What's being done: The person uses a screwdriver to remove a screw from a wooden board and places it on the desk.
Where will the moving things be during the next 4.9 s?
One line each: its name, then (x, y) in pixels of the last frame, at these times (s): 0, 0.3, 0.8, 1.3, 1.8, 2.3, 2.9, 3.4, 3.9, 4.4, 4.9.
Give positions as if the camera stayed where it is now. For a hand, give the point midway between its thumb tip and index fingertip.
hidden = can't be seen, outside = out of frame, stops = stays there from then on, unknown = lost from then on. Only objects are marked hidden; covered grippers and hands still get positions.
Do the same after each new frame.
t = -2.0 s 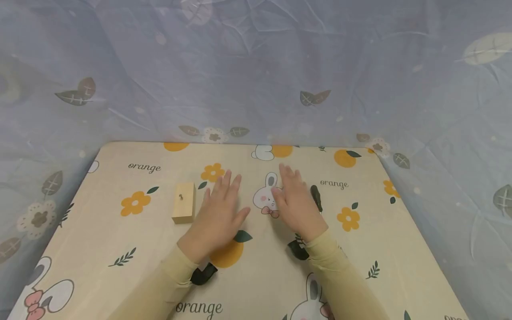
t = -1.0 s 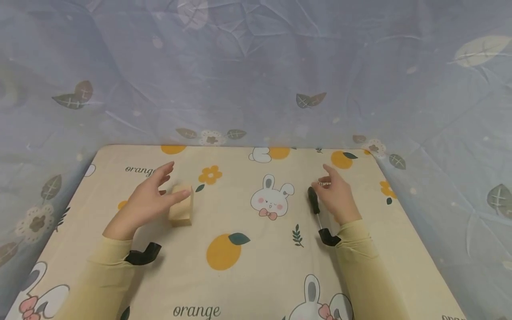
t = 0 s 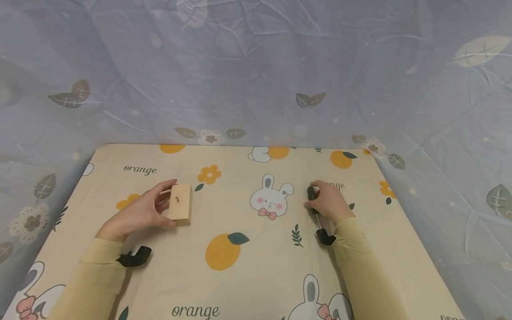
small wooden block: (181, 204) (181, 204) (193, 203) (221, 203) (247, 211) (254, 215) stops
black-handled screwdriver: (314, 201) (314, 200) (315, 189) (312, 169) (292, 165) (270, 174) (261, 185) (259, 189) stops
small metal screw: (178, 199) (177, 199) (190, 196) (220, 197) (247, 207) (254, 211) stops
left hand: (177, 202) (177, 202) (189, 199) (217, 200) (243, 209) (251, 213) stops
right hand: (307, 193) (308, 194) (311, 181) (310, 160) (291, 158) (269, 169) (261, 180) (257, 185) stops

